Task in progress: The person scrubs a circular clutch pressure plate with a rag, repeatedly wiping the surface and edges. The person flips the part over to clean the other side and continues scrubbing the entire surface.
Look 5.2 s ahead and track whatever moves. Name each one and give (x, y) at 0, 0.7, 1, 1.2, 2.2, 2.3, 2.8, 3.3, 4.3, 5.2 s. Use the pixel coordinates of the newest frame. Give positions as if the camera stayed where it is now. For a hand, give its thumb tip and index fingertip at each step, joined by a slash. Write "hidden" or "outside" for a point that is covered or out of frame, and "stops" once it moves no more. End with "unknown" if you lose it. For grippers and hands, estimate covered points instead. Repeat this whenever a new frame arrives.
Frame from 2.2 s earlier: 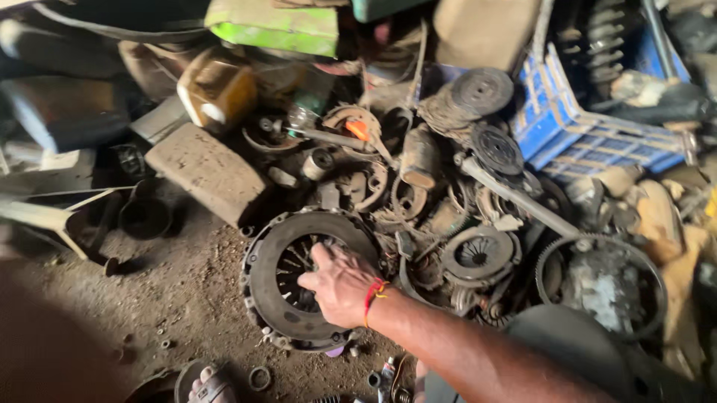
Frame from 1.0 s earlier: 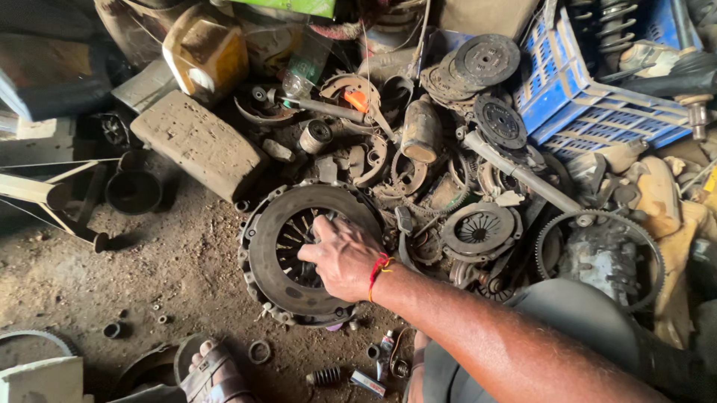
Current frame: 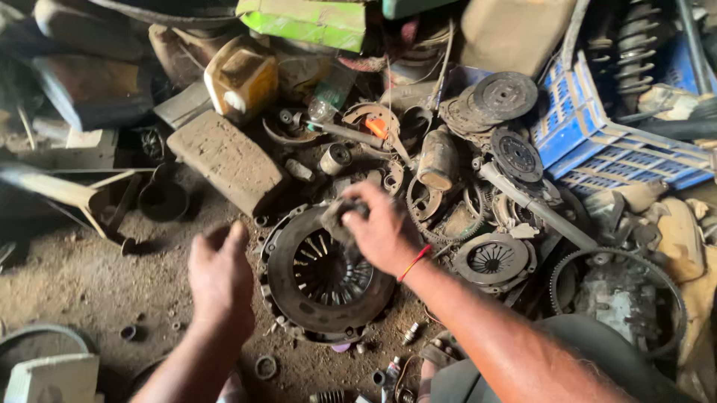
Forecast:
large round clutch pressure plate: (328, 272) (329, 272) (332, 272) (330, 271) (323, 269) (324, 269) (332, 276) (338, 244) (324, 256) (328, 247)
small dirty gray rag: (342, 215) (282, 221) (294, 222) (300, 223) (334, 226) (353, 244) hidden hidden hidden hidden
left hand: (239, 225)/(235, 229) (256, 267)/(260, 264) (258, 264)/(264, 261) (257, 263)/(265, 258) (251, 263)/(252, 259) (253, 261)/(257, 257) (251, 234)/(260, 257) (239, 203)/(259, 236) (248, 209)/(253, 234) (273, 245)/(262, 240)
right hand: (351, 215)/(347, 200) (296, 248)/(275, 230) (323, 307)/(305, 318) (353, 313)/(341, 334) (350, 242)/(331, 230) (362, 266)/(353, 264) (394, 224)/(392, 227) (409, 195)/(390, 200) (377, 225)/(364, 227) (391, 242)/(382, 243)

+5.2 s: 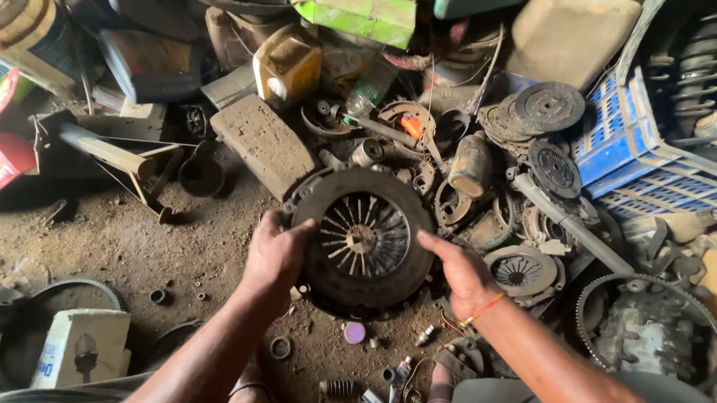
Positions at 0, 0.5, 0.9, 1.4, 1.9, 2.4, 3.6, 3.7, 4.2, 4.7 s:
large round clutch pressure plate: (361, 240) (352, 269) (352, 257) (354, 252) (350, 265) (355, 274) (353, 269) (352, 271) (356, 265) (353, 273)
left hand: (310, 230)/(298, 224) (315, 234)/(299, 238) (313, 241)/(297, 242) (317, 233)/(300, 236) (311, 239)/(289, 238) (323, 241)/(293, 239) (302, 223)/(289, 223) (309, 224)/(285, 226) (292, 236)/(272, 252) (299, 235)/(290, 247)
right hand: (425, 242)/(414, 242) (398, 267)/(394, 274) (398, 264)/(401, 261) (399, 269)/(397, 267) (397, 256)/(425, 253) (400, 264)/(420, 267) (409, 266)/(405, 272) (405, 271)/(409, 282) (402, 264)/(425, 269) (402, 252)/(416, 253)

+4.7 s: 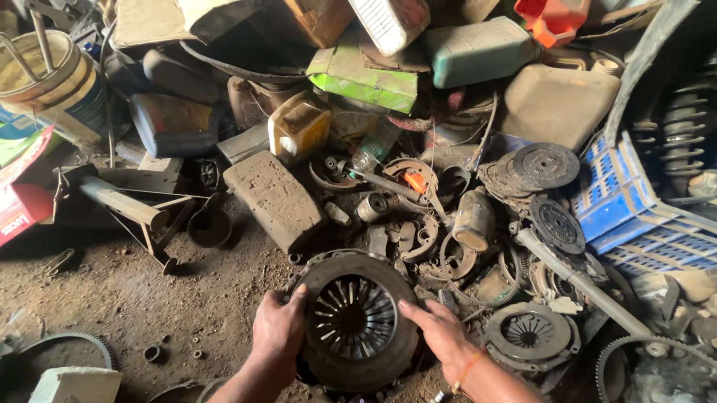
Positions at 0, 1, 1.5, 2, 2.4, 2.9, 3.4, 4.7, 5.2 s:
large round clutch pressure plate: (354, 321) (349, 308) (361, 300) (353, 305) (350, 311) (362, 301) (349, 319) (355, 324) (357, 324)
left hand: (301, 283)/(292, 295) (285, 287)/(274, 307) (313, 253)/(306, 260) (323, 279)/(292, 282) (293, 289)/(281, 311) (322, 252)/(299, 261) (307, 269)/(290, 287) (308, 277)/(308, 279) (306, 277)/(309, 285)
right hand: (402, 299)/(416, 301) (412, 279)/(423, 295) (412, 292)/(408, 288) (395, 310)/(397, 320) (400, 280)/(413, 277) (411, 298)/(402, 299) (393, 305)/(409, 310) (413, 271)/(405, 267) (411, 269)/(408, 265)

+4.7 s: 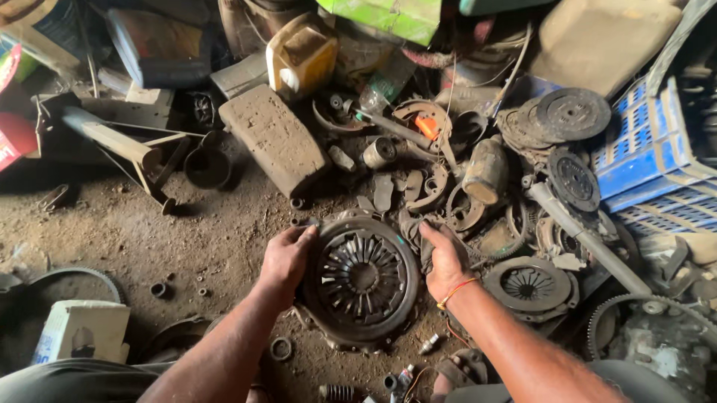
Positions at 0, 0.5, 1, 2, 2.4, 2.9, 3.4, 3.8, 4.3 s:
small dirty gray rag: (417, 234) (410, 235) (386, 235) (423, 284) (334, 296) (303, 255) (310, 294) (314, 324) (320, 362)
left hand: (315, 230)/(314, 231) (313, 229)/(315, 237) (288, 256)/(307, 266) (292, 252)/(309, 268) (297, 257)/(302, 264) (288, 252)/(311, 251) (282, 259)/(303, 262) (301, 265)/(312, 267) (295, 258)/(302, 259)
right hand: (424, 228)/(415, 224) (422, 227)/(419, 222) (394, 248)/(392, 229) (442, 284)/(420, 284) (349, 301)/(342, 296) (327, 258)/(306, 256) (382, 326)/(358, 320) (361, 249)/(335, 257) (350, 371)/(329, 349)

